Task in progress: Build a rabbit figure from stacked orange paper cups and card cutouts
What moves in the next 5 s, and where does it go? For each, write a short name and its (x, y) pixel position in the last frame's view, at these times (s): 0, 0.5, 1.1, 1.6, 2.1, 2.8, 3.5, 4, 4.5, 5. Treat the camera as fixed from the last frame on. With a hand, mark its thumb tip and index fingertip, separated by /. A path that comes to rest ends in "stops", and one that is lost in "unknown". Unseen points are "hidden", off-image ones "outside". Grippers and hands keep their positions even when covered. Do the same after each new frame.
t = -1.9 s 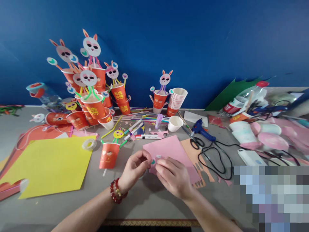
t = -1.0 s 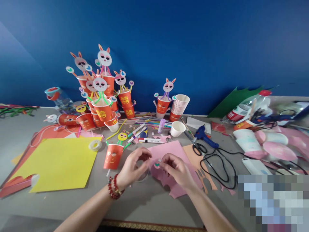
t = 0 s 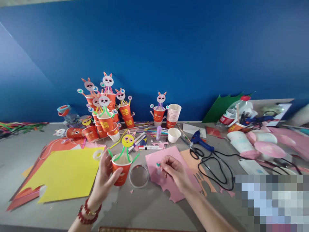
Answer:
orange paper cup with yellow rabbit face and green straw arms: (121, 169) (146, 165) (149, 171) (150, 172) stops
small pink paw cutout with teal heart: (159, 164) (170, 160) (169, 155) (168, 155) (168, 155) (167, 154) (167, 155) (169, 157) stops
left hand: (119, 166)/(109, 150) (147, 168)/(141, 149) (151, 173)/(144, 156) (152, 174)/(145, 157) (152, 174)/(145, 157) (153, 176)/(145, 158) (153, 176)/(145, 158) (154, 179)/(147, 158) stops
right hand: (161, 163)/(163, 167) (173, 157)/(174, 160) (174, 154)/(173, 159) (172, 153)/(173, 159) (172, 154)/(172, 159) (171, 154)/(172, 161) (170, 154)/(170, 157) (168, 155)/(169, 162) (168, 156)/(170, 163) (171, 155)/(170, 161)

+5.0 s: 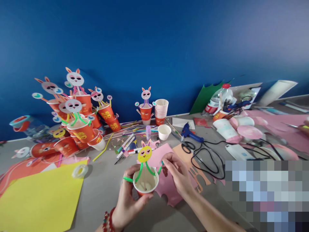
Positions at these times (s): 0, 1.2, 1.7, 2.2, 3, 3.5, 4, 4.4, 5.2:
orange paper cup with yellow rabbit face and green straw arms: (146, 182) (137, 178) (127, 175) (127, 176) (125, 165) stops
small pink paw cutout with teal heart: (163, 162) (151, 152) (141, 149) (142, 152) (140, 156) (136, 151) stops
small pink paw cutout with teal heart: hidden (153, 170) (153, 169) (153, 168) (151, 171) (147, 179) (144, 180) (145, 183) (146, 182)
left hand: (149, 192)/(139, 169) (139, 181)/(129, 162) (131, 172)/(123, 157) (130, 165)/(123, 152) (140, 179)/(142, 170) (143, 184)/(146, 184) (141, 186)/(146, 185) (142, 185)/(147, 186) (142, 184)/(147, 188)
right hand: (164, 159)/(163, 166) (161, 158)/(158, 164) (157, 175)/(153, 178) (155, 168)/(153, 169) (154, 169)/(154, 169) (151, 176)/(152, 179) (149, 181)/(148, 183) (150, 183)/(149, 187) (151, 183)/(149, 187)

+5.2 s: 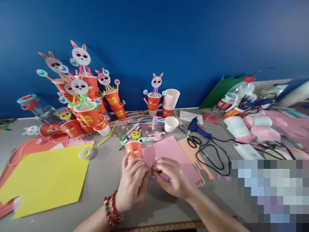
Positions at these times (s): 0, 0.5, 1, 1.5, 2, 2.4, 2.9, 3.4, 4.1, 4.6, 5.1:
small pink paw cutout with teal heart: (145, 140) (145, 140) (145, 140) (145, 140) (145, 140) (145, 140) (145, 140) (145, 140) (145, 140) (148, 140) (156, 139)
left hand: (147, 172)/(152, 176) (147, 172)/(151, 176) (144, 171)/(148, 174) (143, 171)/(148, 174) (146, 172)/(150, 178) (146, 172)/(149, 179) (146, 174)/(151, 174) (147, 172)/(149, 176) (147, 173)/(149, 175) (136, 151)/(125, 140) (136, 159)/(126, 141)
right hand: (156, 172)/(154, 176) (156, 172)/(154, 176) (161, 160)/(162, 165) (156, 171)/(153, 169) (158, 174)/(154, 176) (158, 175)/(152, 178) (157, 171)/(159, 173) (153, 172)/(159, 173) (152, 170)/(156, 172) (153, 166)/(157, 170) (153, 167)/(156, 170)

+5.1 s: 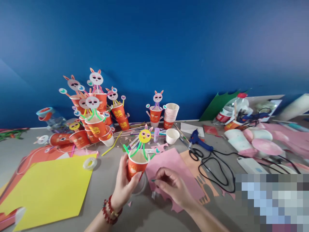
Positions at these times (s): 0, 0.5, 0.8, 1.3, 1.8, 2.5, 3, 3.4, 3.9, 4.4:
orange paper cup with yellow rabbit face and green straw arms: (138, 164) (142, 171) (141, 179) (143, 184) (142, 185) (135, 213) (142, 205) (146, 199) (146, 202) (147, 203)
small pink paw cutout with teal heart: (158, 150) (161, 161) (161, 169) (160, 187) (160, 186) outside (161, 213) (165, 202) (168, 204) (169, 207)
small pink paw cutout with teal heart: (154, 180) (169, 171) (147, 163) (131, 155) (137, 153) (144, 150) (140, 164) (142, 165) stops
left hand: (138, 170)/(130, 152) (143, 181)/(135, 157) (146, 188)/(141, 158) (147, 196)/(144, 161) (147, 197)/(144, 163) (140, 228)/(148, 178) (146, 230)/(151, 174) (146, 224)/(152, 174) (146, 222)/(153, 177) (146, 223)/(155, 178)
right hand: (155, 179)/(158, 182) (175, 170)/(175, 174) (150, 162)/(150, 166) (133, 154)/(136, 158) (129, 160)/(131, 159) (144, 149)/(152, 150) (142, 166)/(149, 163) stops

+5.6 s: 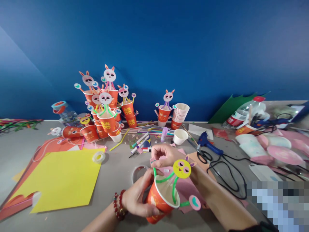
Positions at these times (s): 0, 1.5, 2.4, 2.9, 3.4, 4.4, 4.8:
orange paper cup with yellow rabbit face and green straw arms: (162, 198) (164, 198) (164, 199) (163, 196) (153, 171) (154, 166) (152, 169)
small pink paw cutout with teal heart: (195, 202) (195, 203) (196, 205) (195, 202) (175, 162) (172, 154) (171, 157)
small pink paw cutout with teal heart: (154, 162) (155, 164) (158, 165) (156, 163) (137, 151) (136, 152) (134, 156)
left hand: (159, 220)/(166, 173) (160, 222)/(167, 172) (158, 223)/(165, 171) (159, 218)/(165, 171) (151, 184)/(147, 155) (132, 157)/(136, 153) (135, 156)/(136, 159)
right hand: (151, 166)/(157, 161) (151, 167)/(158, 167) (155, 175)/(160, 167) (156, 170)/(158, 165) (166, 141)/(166, 143) (153, 178)/(153, 160) (153, 183)/(153, 159)

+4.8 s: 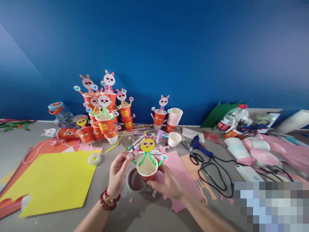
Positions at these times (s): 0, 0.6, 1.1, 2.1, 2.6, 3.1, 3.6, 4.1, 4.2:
orange paper cup with yellow rabbit face and green straw arms: (147, 169) (149, 167) (143, 166) (142, 168) (142, 167) (139, 167) (136, 166) (133, 166) (133, 166)
small pink paw cutout with teal heart: (165, 157) (167, 155) (156, 145) (158, 148) (158, 148) (155, 146) (154, 147) (150, 146) (150, 145)
small pink paw cutout with teal heart: (130, 157) (132, 155) (128, 149) (123, 151) (123, 152) (118, 150) (115, 148) (112, 148) (111, 147)
left hand: (131, 156)/(132, 159) (149, 179)/(147, 157) (142, 162)/(143, 157) (142, 172)/(139, 155) (142, 173)/(140, 156) (138, 171)/(136, 156) (132, 171)/(132, 156) (129, 169)/(129, 153) (129, 170)/(129, 153)
right hand: (148, 183)/(148, 160) (148, 181)/(149, 162) (151, 170)/(148, 159) (147, 182)/(143, 163) (147, 182)/(144, 163) (144, 186)/(140, 171) (144, 194)/(142, 195) stops

